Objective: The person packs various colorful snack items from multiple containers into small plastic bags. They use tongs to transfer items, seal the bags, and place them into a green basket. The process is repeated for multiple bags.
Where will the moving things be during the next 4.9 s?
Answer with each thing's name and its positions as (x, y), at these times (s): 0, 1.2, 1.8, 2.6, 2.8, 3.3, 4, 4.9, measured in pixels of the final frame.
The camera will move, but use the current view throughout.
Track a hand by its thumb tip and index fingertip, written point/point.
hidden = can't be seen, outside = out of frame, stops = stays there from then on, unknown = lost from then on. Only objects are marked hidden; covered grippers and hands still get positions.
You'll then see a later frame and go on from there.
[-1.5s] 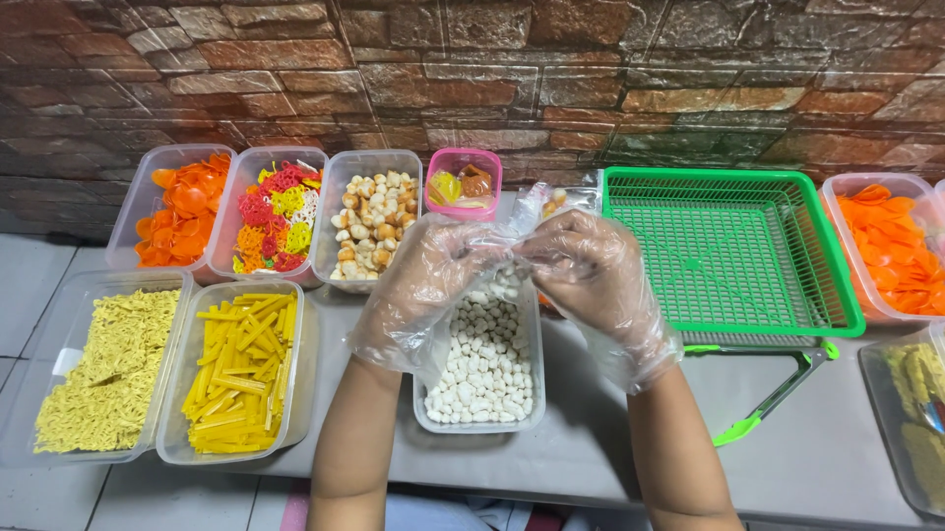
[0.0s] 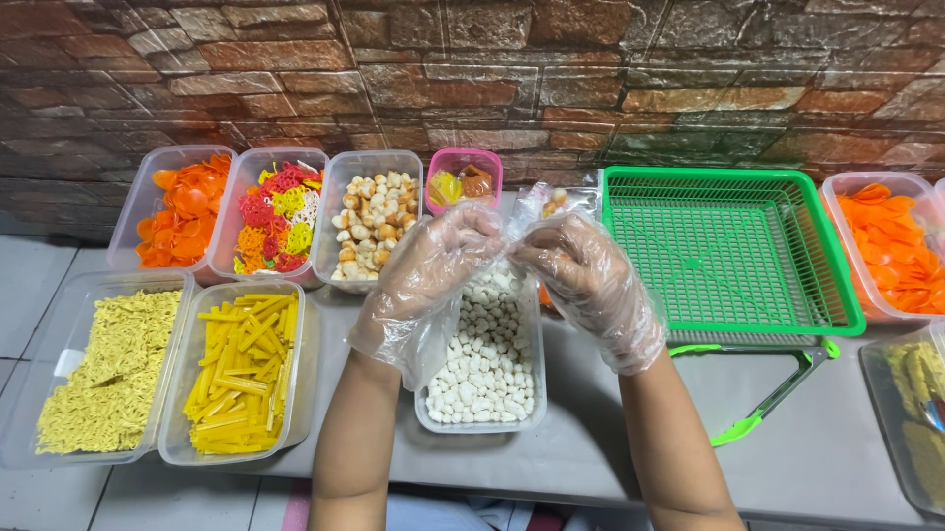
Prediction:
small bag of white snacks: (499, 268) (499, 243) (508, 238) (538, 304) (532, 323) (452, 320) (386, 341) (621, 230)
clear tub of white snacks: (481, 354) (481, 354) (481, 354) (474, 331) (472, 328) (408, 320) (335, 340) (300, 366)
clear pouch of mixed snacks: (565, 214) (565, 214) (565, 214) (565, 214) (565, 214) (565, 214) (565, 214) (537, 240)
left hand: (503, 257)/(501, 236) (511, 222)/(511, 212) (526, 220)/(522, 203) (471, 261)/(445, 262) (450, 285)/(423, 280) (357, 295)/(339, 287) (302, 315)/(292, 296) (577, 253)/(512, 194)
right hand: (521, 255)/(511, 258) (515, 241)/(518, 211) (502, 239)/(503, 215) (537, 285)/(534, 283) (526, 306)/(523, 304) (448, 305)/(445, 299) (391, 321)/(391, 319) (639, 226)/(648, 222)

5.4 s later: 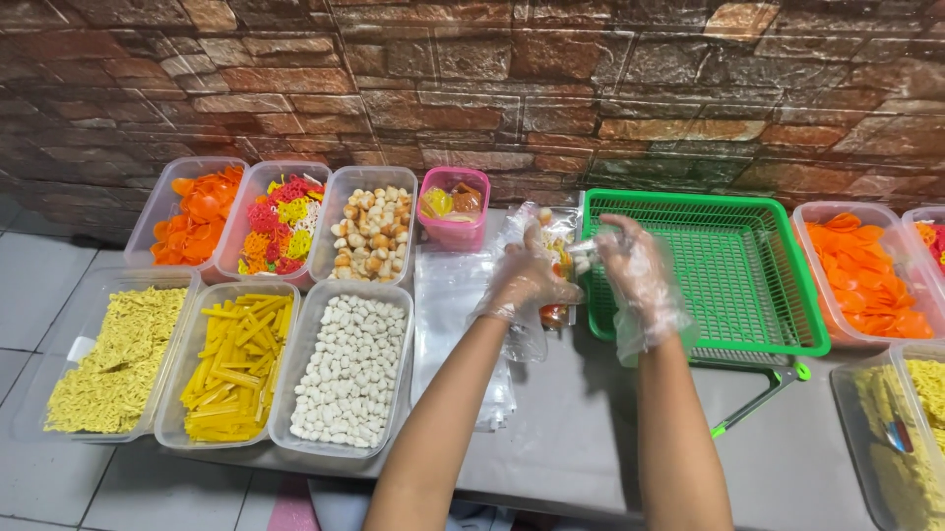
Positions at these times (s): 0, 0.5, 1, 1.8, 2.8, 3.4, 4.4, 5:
small bag of white snacks: (588, 252) (579, 222) hidden hidden hidden hidden hidden hidden
clear pouch of mixed snacks: (557, 265) (557, 253) (553, 249) (481, 297) (476, 299) (465, 310) (473, 314) (468, 317)
left hand: (586, 299)/(535, 231) (588, 296)/(531, 223) (590, 279)/(517, 220) (518, 304)/(449, 274) (536, 320)/(506, 283) (535, 318)/(507, 295) (499, 370)/(493, 356) (539, 307)/(501, 282)
right hand: (595, 245)/(596, 221) (558, 222)/(563, 204) (586, 257)/(587, 245) (555, 286)/(518, 266) (515, 252)/(483, 234) (496, 294)/(489, 276) (544, 277)/(536, 293) (525, 310)/(524, 317)

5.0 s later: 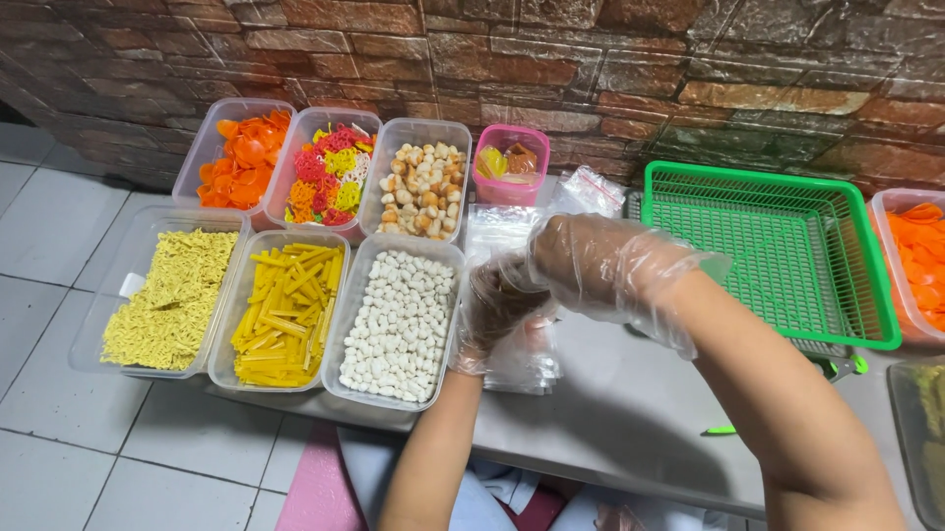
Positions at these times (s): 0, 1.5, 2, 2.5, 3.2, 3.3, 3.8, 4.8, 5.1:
small bag of white snacks: hidden hidden hidden hidden (521, 270) (520, 267) (551, 250) (579, 207) (573, 203)
clear pouch of mixed snacks: (515, 292) (496, 294) (498, 287) (495, 276) (517, 279) (514, 277) (535, 275) (559, 237) (552, 236)
left hand: (569, 285)/(531, 256) (516, 279)/(484, 251) (527, 267)/(501, 251) (511, 260)/(493, 240) (537, 296)/(496, 248) (533, 286)/(491, 243) (514, 321)/(469, 283) (503, 287)/(498, 285) (490, 271)/(506, 272)
right hand: (563, 289)/(561, 295) (534, 283)/(553, 294) (521, 271)/(539, 276) (520, 267)/(525, 260) (556, 280)/(565, 257) (548, 268)/(551, 268) (565, 241)/(570, 246) (595, 215)/(607, 218) (586, 219)/(600, 225)

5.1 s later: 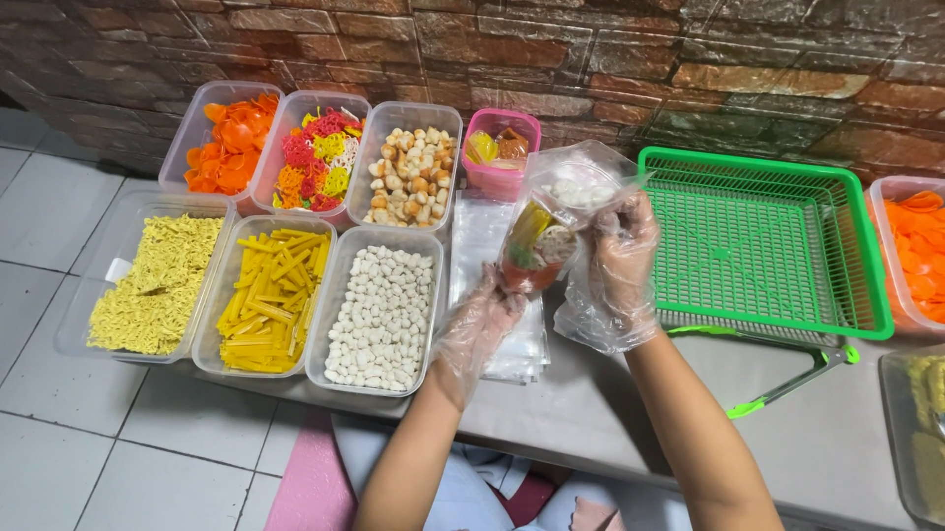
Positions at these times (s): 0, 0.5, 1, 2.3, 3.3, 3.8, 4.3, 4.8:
small bag of white snacks: (577, 192) (522, 206) (538, 229) (526, 215) (549, 181) (531, 211) (493, 205) (429, 226)
clear pouch of mixed snacks: (555, 226) (521, 240) (529, 251) (523, 249) (547, 220) (533, 245) (506, 242) (465, 249)
left hand: (491, 260)/(508, 262) (510, 272)/(504, 278) (514, 283)/(505, 293) (557, 308)/(517, 291) (547, 325)/(493, 252) (551, 311)/(508, 263) (546, 303)/(506, 274) (517, 296)/(515, 291)
right hand: (590, 209)/(605, 215) (562, 241)/(563, 229) (555, 262)/(554, 270) (542, 272)/(528, 267) (507, 302)/(535, 217) (522, 304)/(521, 255) (526, 297)/(513, 250) (520, 301)/(512, 244)

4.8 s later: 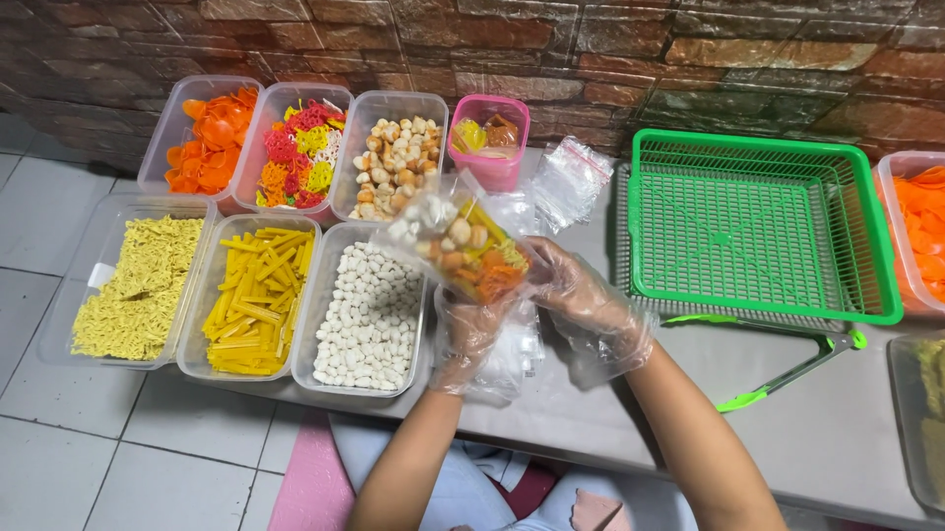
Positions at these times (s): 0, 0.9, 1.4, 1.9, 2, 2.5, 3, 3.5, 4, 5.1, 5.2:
small bag of white snacks: (421, 221) (467, 239) (472, 256) (486, 207) (495, 195) (488, 234) (491, 241) (492, 234) (492, 229) (492, 273) (491, 265)
clear pouch of mixed snacks: (459, 243) (478, 255) (484, 268) (492, 238) (498, 239) (492, 258) (491, 262) (492, 255) (490, 253) (491, 285) (491, 277)
left hand: (515, 289)/(512, 283) (524, 299)/(459, 254) (544, 303)/(482, 239) (527, 283)/(479, 238) (521, 280)/(478, 240) (523, 303)/(465, 260) (477, 283)/(476, 259) (512, 295)/(466, 263) (509, 290)/(457, 243) (538, 289)/(495, 256) (531, 283)/(493, 250)
right hand: (516, 295)/(506, 237) (495, 340)/(496, 242) (495, 345)/(490, 246) (497, 312)/(511, 238) (496, 317)/(505, 245) (489, 323)/(495, 242) (506, 303)/(499, 238) (501, 292)/(505, 258) (551, 273)/(539, 220) (535, 271)/(542, 267) (545, 268)/(541, 243)

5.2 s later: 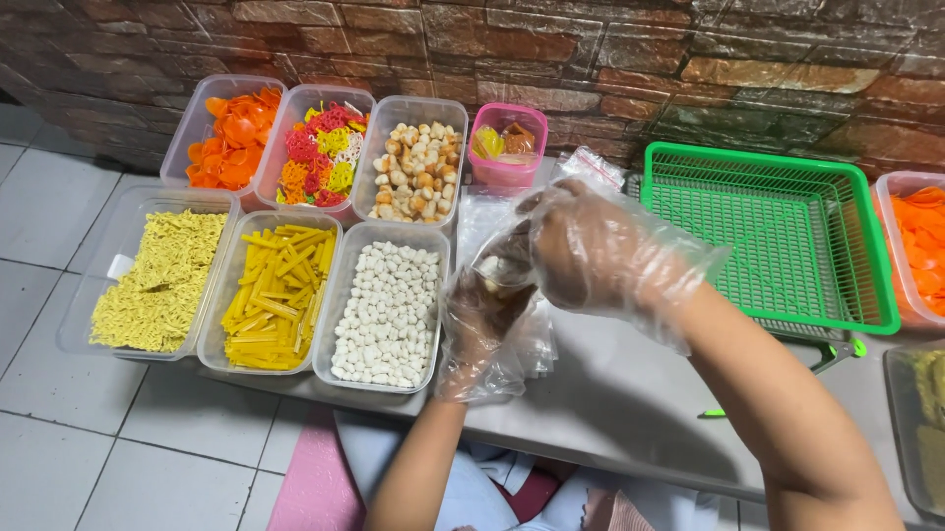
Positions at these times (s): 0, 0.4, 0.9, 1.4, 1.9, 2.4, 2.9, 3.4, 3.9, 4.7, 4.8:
small bag of white snacks: (499, 268) (499, 260) (510, 267) (522, 274) (527, 292) (526, 283) (516, 267) (500, 253) stops
clear pouch of mixed snacks: (499, 280) (496, 276) (498, 280) (512, 284) (525, 296) (526, 285) (512, 275) (501, 264) stops
small seasoning sachet: hidden hidden hidden hidden (535, 156) (530, 153) (564, 170) (592, 263) (615, 278) stops
left hand: (538, 287)/(501, 254) (545, 278)/(515, 264) (535, 261)/(515, 248) (531, 285)/(519, 267) (539, 297)/(525, 275) (564, 313)/(511, 256) (545, 315)/(443, 273) (615, 363)/(599, 359) (624, 287)/(590, 265) (609, 283)/(597, 273) (610, 287)/(599, 277)
right hand: (556, 273)/(552, 248) (554, 269)/(549, 281) (568, 276)/(552, 271) (586, 273)/(568, 279) (555, 176)/(534, 168) (552, 138)/(555, 142) (580, 144)/(578, 142) (594, 240)/(592, 236) (636, 251)/(637, 239) (614, 296)/(622, 250) (617, 299)/(622, 252)

